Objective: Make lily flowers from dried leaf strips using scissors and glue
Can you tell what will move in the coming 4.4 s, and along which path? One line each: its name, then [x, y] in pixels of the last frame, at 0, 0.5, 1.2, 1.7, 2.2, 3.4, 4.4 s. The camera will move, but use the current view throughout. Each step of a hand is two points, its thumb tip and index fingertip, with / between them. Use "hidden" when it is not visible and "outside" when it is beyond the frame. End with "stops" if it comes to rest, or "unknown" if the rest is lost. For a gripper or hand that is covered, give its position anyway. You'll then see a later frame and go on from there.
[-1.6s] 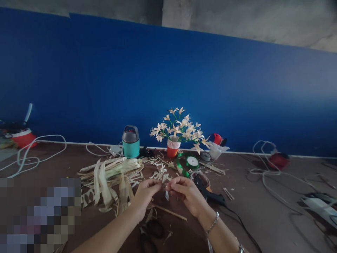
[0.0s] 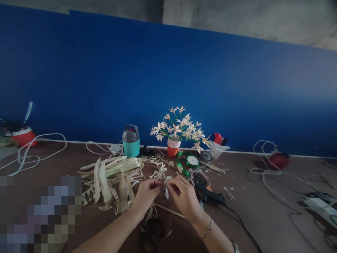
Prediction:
right hand: [170, 185]/[168, 189] [170, 185]/[169, 189] [171, 184]/[171, 180] [171, 179]/[172, 187] [171, 181]/[172, 188] [172, 184]/[164, 182] [170, 185]/[166, 186]

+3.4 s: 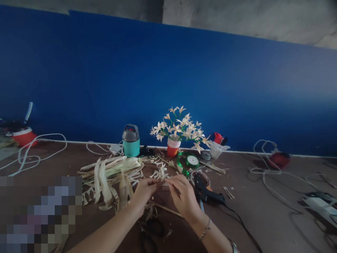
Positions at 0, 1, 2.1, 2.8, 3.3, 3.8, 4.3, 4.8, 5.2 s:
left hand: [164, 183]/[163, 185] [167, 187]/[167, 188] [164, 184]/[165, 185] [165, 186]/[166, 189] stops
right hand: [172, 184]/[164, 182] [170, 184]/[166, 186] [171, 190]/[170, 190] [171, 192]/[165, 190] [175, 190]/[169, 193] [170, 190]/[167, 192] stops

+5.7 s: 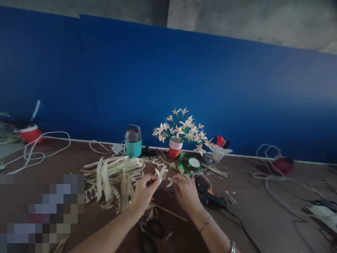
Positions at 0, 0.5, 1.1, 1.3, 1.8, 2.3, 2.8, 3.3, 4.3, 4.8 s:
small dried-leaf lily flower: [161, 174] [160, 174] [162, 178] [164, 180] [164, 180] [164, 180] [165, 183] [165, 185] [163, 181] [165, 181]
left hand: [160, 179]/[160, 181] [161, 180]/[161, 182] [167, 184]/[164, 187] [169, 186]/[165, 188] [168, 185]/[165, 192] [168, 188]/[164, 191] [169, 194]/[166, 195] [170, 196]/[166, 196] [165, 188]/[163, 190] [166, 190]/[166, 191]
right hand: [175, 182]/[169, 181] [173, 185]/[170, 187] [173, 184]/[175, 182] [172, 184]/[175, 182] [171, 187]/[167, 184] [171, 184]/[171, 186] [170, 187]/[169, 188] [171, 187]/[169, 190] [178, 192]/[172, 186] [172, 186]/[171, 189]

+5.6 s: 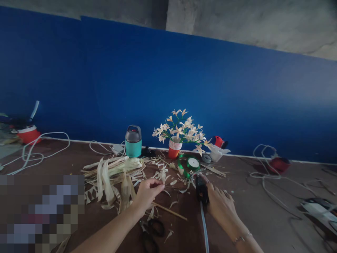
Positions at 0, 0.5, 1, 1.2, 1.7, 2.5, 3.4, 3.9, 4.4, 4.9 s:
black hot glue gun: [202, 191] [187, 194] [177, 196] stops
right hand: [215, 201]/[206, 189] [183, 196]/[184, 198] [175, 202]/[174, 201] [176, 201]/[173, 200] [176, 202]/[175, 202] [178, 204]/[175, 202] [178, 204]/[175, 202] [179, 204]/[176, 202] stops

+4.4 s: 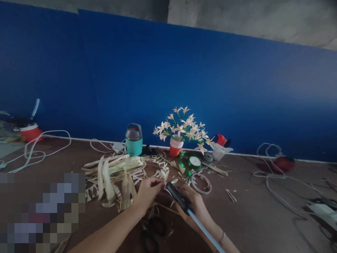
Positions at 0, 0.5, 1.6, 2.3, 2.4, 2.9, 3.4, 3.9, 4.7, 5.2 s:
small dried-leaf lily flower: [164, 175] [164, 175] [165, 176] [165, 176] [165, 176] [165, 175] [170, 183] [163, 174] stops
black hot glue gun: [179, 197] [179, 197] [179, 197] [180, 197] [179, 197] [180, 197] [189, 193] [192, 199] [207, 197] [207, 197]
right hand: [179, 202]/[178, 204] [180, 204]/[178, 204] [180, 203]/[179, 204] [180, 203]/[179, 205] [180, 203]/[178, 205] [180, 202]/[178, 203] [179, 198]/[180, 200] [198, 205]/[193, 203] [173, 197]/[174, 195] [172, 199]/[172, 199]

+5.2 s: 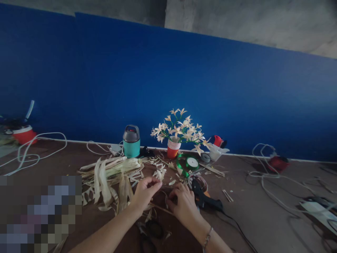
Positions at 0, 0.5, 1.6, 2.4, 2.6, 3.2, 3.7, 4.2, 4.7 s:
small dried-leaf lily flower: [161, 174] [161, 175] [165, 183] [165, 184] [165, 184] [164, 185] [167, 182] [169, 186] [171, 188]
cut dried-leaf petal: [167, 201] hidden [167, 180] [167, 183] [167, 183] [169, 183] [171, 182] [171, 185] [173, 186]
left hand: [162, 183]/[161, 184] [162, 183]/[161, 185] [164, 189]/[164, 192] [163, 191]/[163, 194] [161, 192]/[162, 196] [161, 191]/[163, 196] [164, 189]/[164, 192] [167, 193]/[166, 195] [170, 194]/[168, 198]
right hand: [169, 201]/[170, 201] [170, 199]/[169, 200] [168, 182]/[168, 186] [169, 185]/[168, 187] [169, 187]/[167, 189] [169, 189]/[167, 189] [174, 179]/[176, 190] [172, 184]/[174, 192] [172, 187]/[173, 194]

